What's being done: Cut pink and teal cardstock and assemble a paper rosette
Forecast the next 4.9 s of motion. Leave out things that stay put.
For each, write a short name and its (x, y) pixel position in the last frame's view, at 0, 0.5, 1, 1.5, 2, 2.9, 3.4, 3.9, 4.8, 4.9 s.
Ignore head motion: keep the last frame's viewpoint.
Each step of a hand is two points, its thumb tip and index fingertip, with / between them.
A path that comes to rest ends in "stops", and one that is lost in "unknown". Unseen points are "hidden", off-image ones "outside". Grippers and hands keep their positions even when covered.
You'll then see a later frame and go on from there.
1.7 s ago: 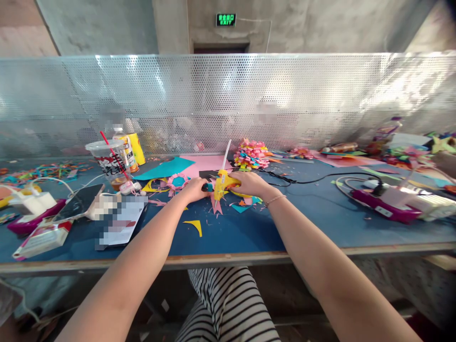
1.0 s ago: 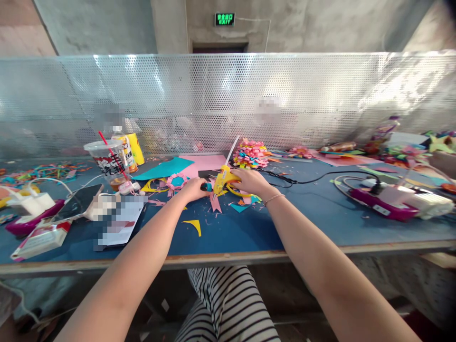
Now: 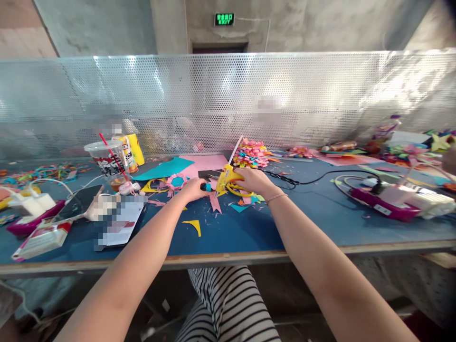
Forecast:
yellow hot glue gun: (227, 178) (224, 182) (225, 182) (226, 178) (226, 176) (267, 181) stops
teal paper strip: (208, 187) (208, 187) (208, 187) (208, 187) (208, 187) (214, 179) (217, 181) (217, 186) (216, 198) (216, 199)
left hand: (212, 194)/(207, 188) (210, 194)/(208, 188) (211, 194)/(208, 188) (210, 194)/(207, 189) (211, 194)/(207, 190) (217, 186)/(218, 176) (219, 187)/(218, 180) (207, 188)/(207, 184) (209, 194)/(209, 191) (209, 194)/(209, 191)
right hand: (235, 181)/(233, 173) (231, 189)/(230, 179) (233, 187)/(230, 181) (233, 183)/(231, 176) (233, 180)/(232, 171) (224, 169)/(226, 168) (214, 178)/(220, 163) (215, 189)/(215, 177) (214, 197)/(214, 194) (214, 196)/(214, 194)

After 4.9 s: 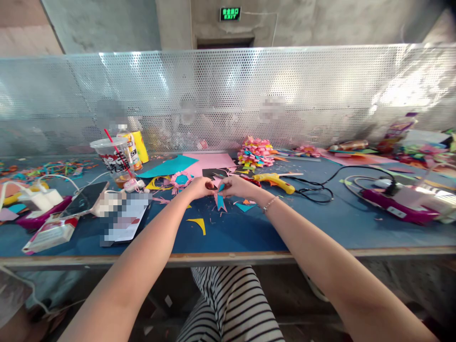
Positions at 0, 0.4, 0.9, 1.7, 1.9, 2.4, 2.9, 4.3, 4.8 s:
right hand: (218, 195)/(219, 193) (219, 193)/(220, 192) (221, 194)/(218, 193) (220, 196)/(216, 196) (220, 195)/(216, 196) (220, 196)/(216, 196) (219, 198)/(216, 196) (217, 186)/(217, 184) (218, 183)/(216, 181)

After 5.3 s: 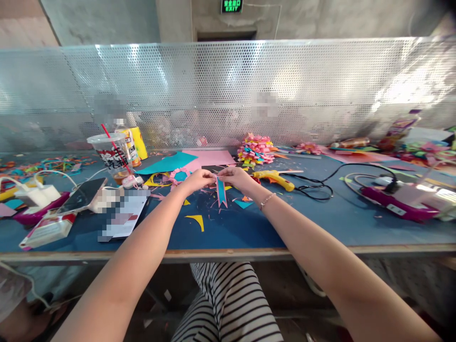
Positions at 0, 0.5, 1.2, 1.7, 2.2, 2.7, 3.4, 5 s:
teal paper strip: (222, 191) (223, 184) (225, 179) (225, 180) (225, 179) (225, 180) (224, 180) (209, 196)
pink notched paper ribbon tail: (220, 192) (222, 185) (224, 181) (224, 181) (224, 181) (224, 182) (223, 182) (208, 198)
left hand: (216, 181)/(217, 183) (219, 182)/(221, 181) (222, 192)/(220, 189) (221, 194)/(219, 191) (220, 193)/(220, 192) (221, 193)/(219, 194) (219, 193)/(220, 194) (203, 191)/(202, 194)
right hand: (218, 178)/(218, 176) (221, 171)/(220, 169) (224, 168)/(224, 164) (224, 168)/(224, 163) (224, 168)/(224, 163) (224, 167)/(224, 164) (224, 168)/(224, 164) (242, 184)/(243, 178)

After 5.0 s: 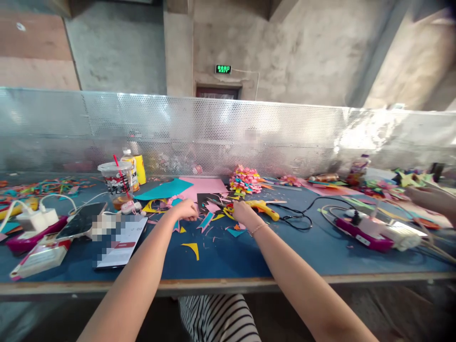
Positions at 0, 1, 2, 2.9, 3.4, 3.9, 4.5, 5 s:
yellow and red scissors: (229, 208) (211, 200) (212, 200) (206, 203) (207, 202) (200, 212) (211, 200) (198, 208)
left hand: (198, 219)/(197, 222) (197, 227)/(191, 225) stops
right hand: (233, 213)/(234, 208) (207, 210)/(210, 202) (210, 208)/(215, 204) (204, 215)/(208, 209) (205, 214)/(209, 207) (204, 217)/(203, 213) (207, 211)/(212, 204) (208, 213)/(203, 208)

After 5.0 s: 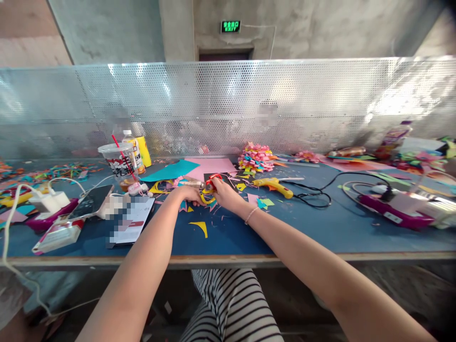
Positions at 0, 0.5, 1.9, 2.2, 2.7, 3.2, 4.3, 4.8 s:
teal paper strip: (213, 204) (213, 204) (213, 204) (214, 200) (213, 201) (210, 185) (219, 180) (226, 176)
pink notched paper ribbon tail: (213, 206) (213, 206) (213, 206) (214, 202) (213, 203) (210, 187) (219, 182) (227, 178)
yellow and red scissors: (205, 187) (216, 176) (238, 170) (236, 172) (236, 173) (236, 172) (226, 175) (238, 172)
left hand: (207, 209)/(201, 206) (206, 207)/(197, 205) (219, 194)/(218, 189) (219, 194)/(216, 192) (218, 195)/(217, 195) (213, 176)/(206, 173) (214, 176)/(211, 175) (222, 182)/(220, 179)
right hand: (216, 191)/(210, 186) (215, 189)/(217, 181) (229, 175)/(237, 174) (227, 174)/(233, 176) (227, 174)/(232, 176) (227, 175)/(233, 177) (219, 183)/(226, 179) (225, 176)/(233, 176)

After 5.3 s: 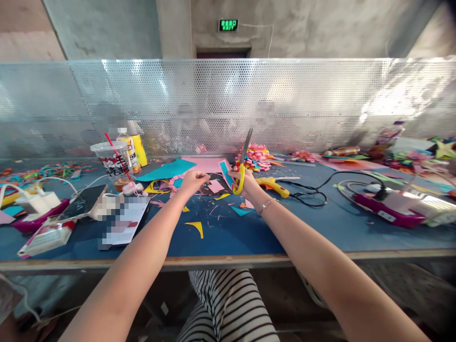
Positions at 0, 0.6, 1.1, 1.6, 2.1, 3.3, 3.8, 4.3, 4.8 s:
teal paper strip: (227, 174) (226, 178) (225, 181) (217, 197) stops
pink notched paper ribbon tail: (227, 175) (266, 155) (225, 182) (216, 199) stops
yellow and red scissors: (242, 167) (268, 159) (243, 169) (222, 182) (227, 190) (228, 196) stops
left hand: (211, 176)/(210, 182) (205, 182)/(204, 183) (201, 173)/(200, 175) (199, 169)/(198, 172) (212, 175)/(203, 182) (217, 181)/(201, 188) (219, 180)/(201, 187) (220, 183)/(203, 190) (220, 183)/(208, 189)
right hand: (227, 171)/(235, 172) (261, 155)/(257, 160) (226, 178)/(236, 174) (224, 193)/(226, 188) (226, 191)/(232, 189) (219, 182)/(215, 184) (219, 181)/(218, 183) (220, 183)/(218, 185) (221, 185)/(221, 188)

